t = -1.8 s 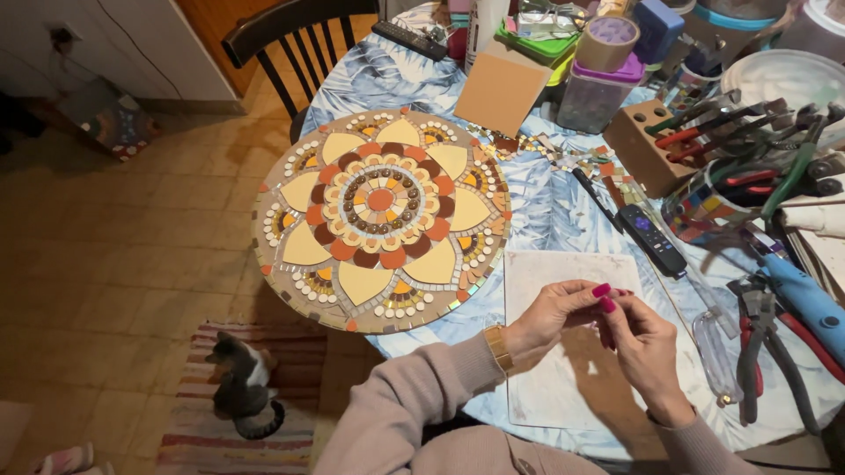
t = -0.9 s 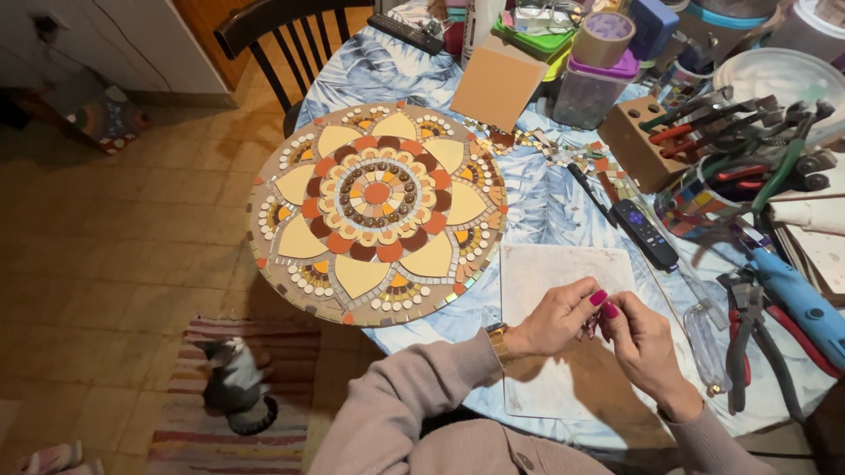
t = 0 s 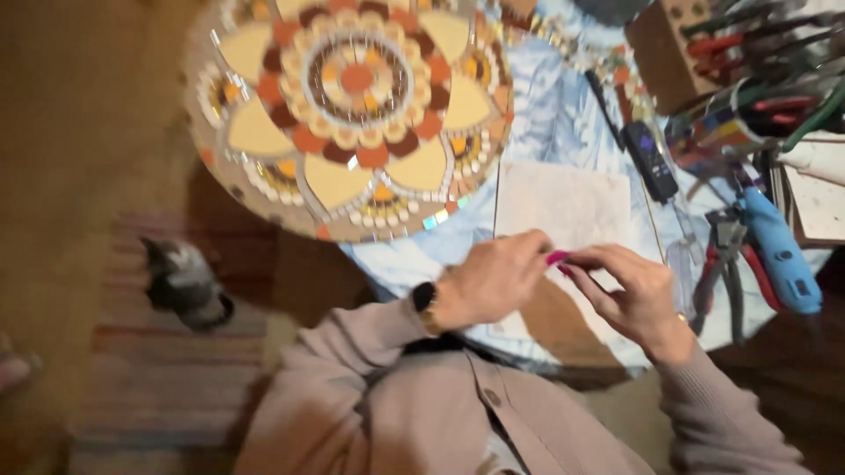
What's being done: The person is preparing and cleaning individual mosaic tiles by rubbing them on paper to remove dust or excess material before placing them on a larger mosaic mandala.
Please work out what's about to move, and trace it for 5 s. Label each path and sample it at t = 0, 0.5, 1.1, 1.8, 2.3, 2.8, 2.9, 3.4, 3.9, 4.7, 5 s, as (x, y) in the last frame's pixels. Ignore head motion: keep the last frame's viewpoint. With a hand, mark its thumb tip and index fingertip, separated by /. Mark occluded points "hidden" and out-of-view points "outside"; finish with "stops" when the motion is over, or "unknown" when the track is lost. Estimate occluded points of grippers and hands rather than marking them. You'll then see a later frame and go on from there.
small iridescent mosaic tile: (560, 261) (449, 260) (405, 265) (406, 266) (405, 268) (390, 268) (389, 269) hidden hidden (417, 252) (417, 252)
left hand: (546, 260)/(544, 256) (477, 327)/(465, 335) (479, 330)/(462, 335) (478, 331)/(463, 337) (479, 331)/(463, 337) (480, 342)/(462, 348) (480, 342)/(462, 347) (481, 357)/(466, 358) (480, 365)/(466, 363) (472, 363)/(457, 366) (472, 361)/(458, 365)
right hand: (565, 265)/(566, 257) (455, 265)/(454, 258) (413, 269)/(414, 261) (405, 273)/(413, 261) (404, 272)/(414, 261) (386, 275)/(393, 264) (388, 274)/(395, 266) (426, 280)/(421, 260) (391, 281)/(387, 269) unknown

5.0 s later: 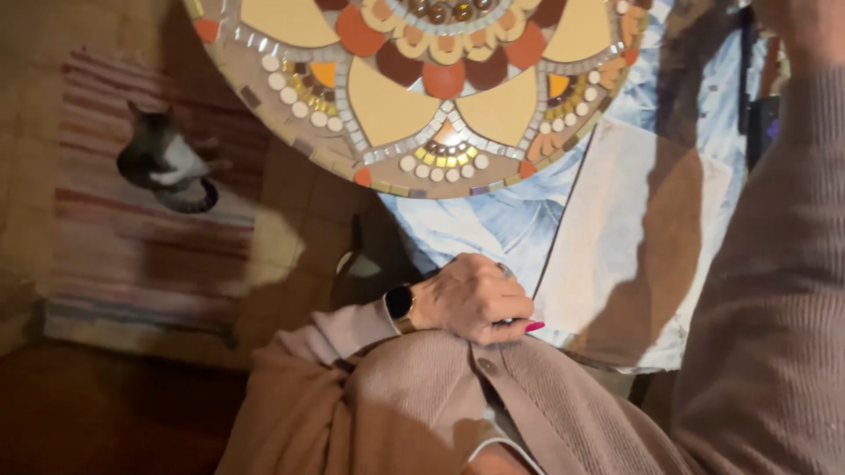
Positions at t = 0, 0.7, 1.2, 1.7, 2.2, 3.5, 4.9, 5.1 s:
small brown mosaic tile: hidden (420, 190) (450, 185) (663, 214) (740, 162) (735, 173) (746, 183) (751, 184)
left hand: (525, 316)/(509, 317) (528, 322)/(510, 310) (532, 314)/(511, 305) (623, 316)/(591, 314) (768, 262)/outside (739, 210)/(753, 190) (730, 205)/(762, 183) (739, 209)/(774, 189)

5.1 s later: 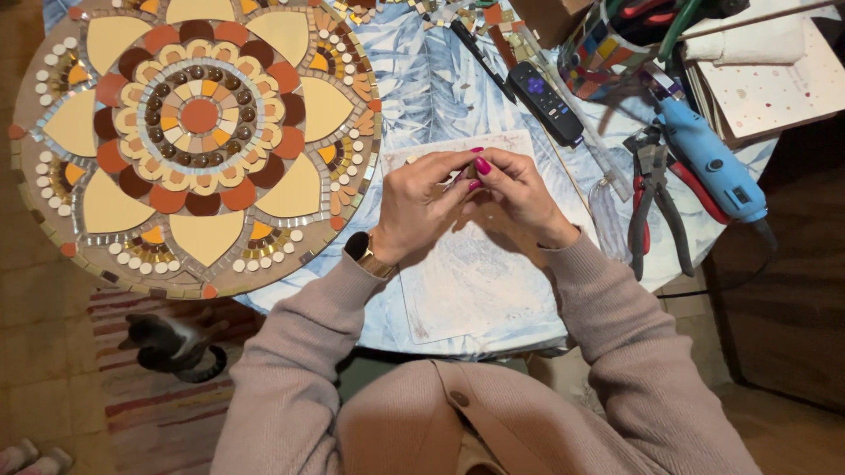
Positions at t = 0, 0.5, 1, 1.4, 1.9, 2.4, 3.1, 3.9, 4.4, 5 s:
small brown mosaic tile: (475, 158) (472, 158) (468, 166) (467, 158) (469, 159) (470, 159) (485, 176) (488, 204) (487, 210) (528, 187)
left hand: (473, 181)/(477, 155) (460, 174)/(471, 156) (454, 170)/(462, 163) (463, 185)/(465, 143) (459, 175)/(469, 155) (462, 176)/(471, 153) (473, 230)/(478, 195) (472, 224)/(488, 198) (473, 227)/(490, 200) (483, 252)/(495, 225)
right hand: (479, 158)/(466, 168) (472, 158)/(462, 170) (470, 159)/(466, 176) (467, 158)/(461, 167) (473, 160)/(461, 172) (472, 159)/(462, 176) (484, 166)/(500, 185) (493, 199)/(491, 229) (487, 206)/(491, 235) (527, 178)/(527, 195)

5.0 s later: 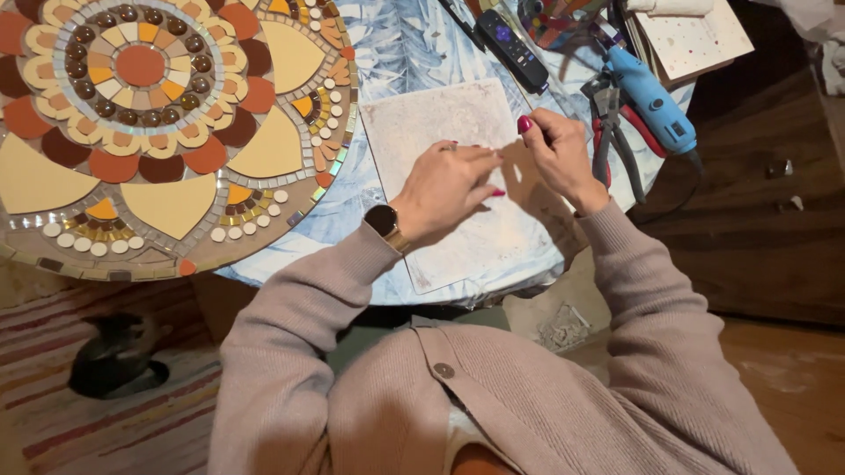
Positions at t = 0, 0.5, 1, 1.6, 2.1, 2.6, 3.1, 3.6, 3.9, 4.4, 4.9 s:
small brown mosaic tile: (523, 129) (505, 123) (509, 141) (509, 141) (500, 134) (495, 131) (498, 135) (502, 124) (498, 127) (500, 130) (499, 136)
left hand: (494, 192)/(502, 165) (493, 228)/(498, 189) (497, 230)/(499, 189) (507, 226)/(505, 173) (505, 223)/(500, 164) (481, 148)/(486, 96) (492, 146)/(505, 114) (498, 135)/(499, 124) (496, 137)/(495, 128) (497, 142)/(501, 121) (496, 146)/(498, 127)
right hand: (524, 119)/(523, 138) (507, 125)/(517, 130) (534, 138)/(540, 142) (538, 139)/(546, 147) (504, 129)/(514, 134) (492, 127)/(506, 138) (499, 135)/(529, 110) (509, 114)/(528, 107) (495, 122)/(487, 153) (503, 127)/(493, 149) (502, 136)/(492, 153)

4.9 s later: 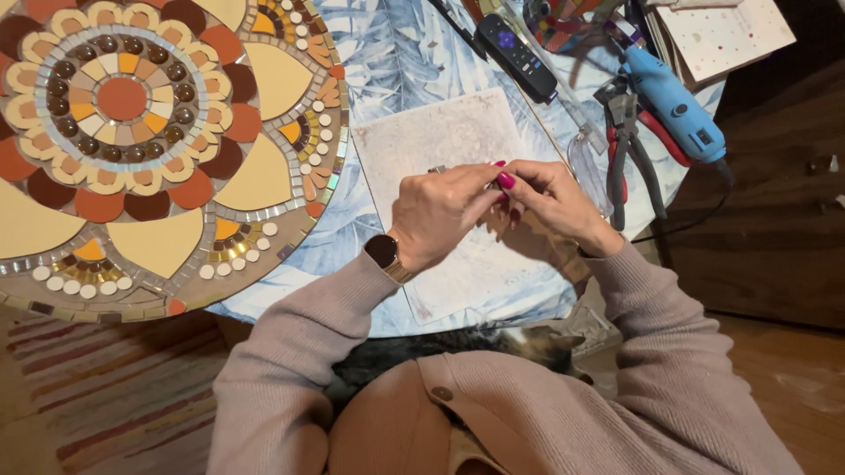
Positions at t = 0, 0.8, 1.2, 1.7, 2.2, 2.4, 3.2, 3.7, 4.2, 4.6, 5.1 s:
small brown mosaic tile: (502, 175) (506, 174) (508, 127) (512, 152) (523, 184) (496, 133) (527, 191) (516, 157) (511, 115) (513, 125) (547, 216)
left hand: (498, 191)/(500, 171) (506, 204)/(496, 163) (506, 269)/(509, 200) (502, 263)/(506, 194) (494, 275)/(508, 213) (493, 285)/(508, 219) (507, 249)/(517, 184) (508, 249)/(517, 186) (506, 250)/(518, 185) (510, 252)/(519, 188) (520, 243)/(527, 177)
right hand: (505, 175)/(495, 190) (506, 167)/(506, 186) (514, 129)/(525, 133) (516, 156)/(523, 162) (528, 185)/(533, 191) (503, 139)/(512, 144) (530, 188)/(537, 195) (521, 156)/(529, 164) (516, 127)/(523, 133) (517, 134)/(524, 141) (553, 216)/(556, 231)

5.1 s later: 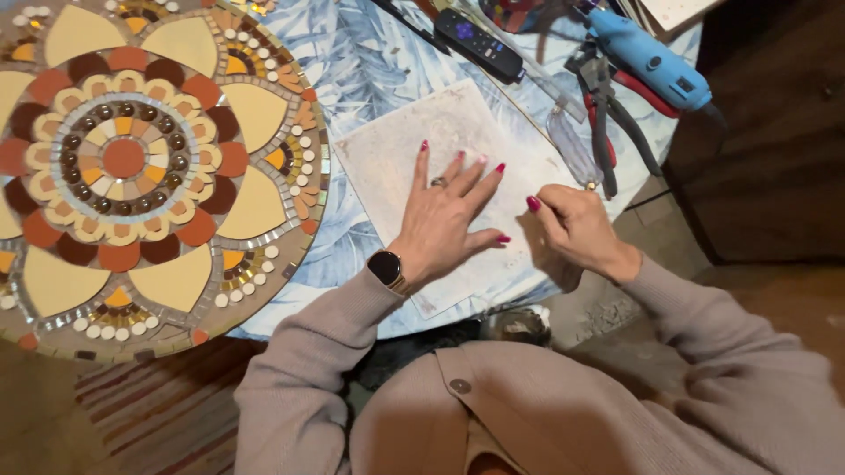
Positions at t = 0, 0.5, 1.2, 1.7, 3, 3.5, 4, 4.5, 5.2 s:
small brown mosaic tile: (532, 205) (506, 183) (501, 181) (505, 178) (505, 186) (508, 163) (518, 186) (510, 156) (505, 169)
left hand: (505, 239)/(500, 171) (495, 208)/(505, 176) (493, 203)/(502, 172) (498, 207)/(503, 173) (502, 208)/(507, 171) (504, 255)/(496, 185) (499, 252)/(494, 183) (497, 242)/(492, 173) (485, 258)/(481, 185)
right hand: (536, 204)/(543, 219) (504, 189)/(509, 215) (496, 182)/(500, 204) (499, 177)/(503, 210) (506, 185)/(512, 214) (512, 164)/(518, 164) (525, 187)/(530, 189) (512, 158)/(518, 163) (510, 174)/(519, 183)

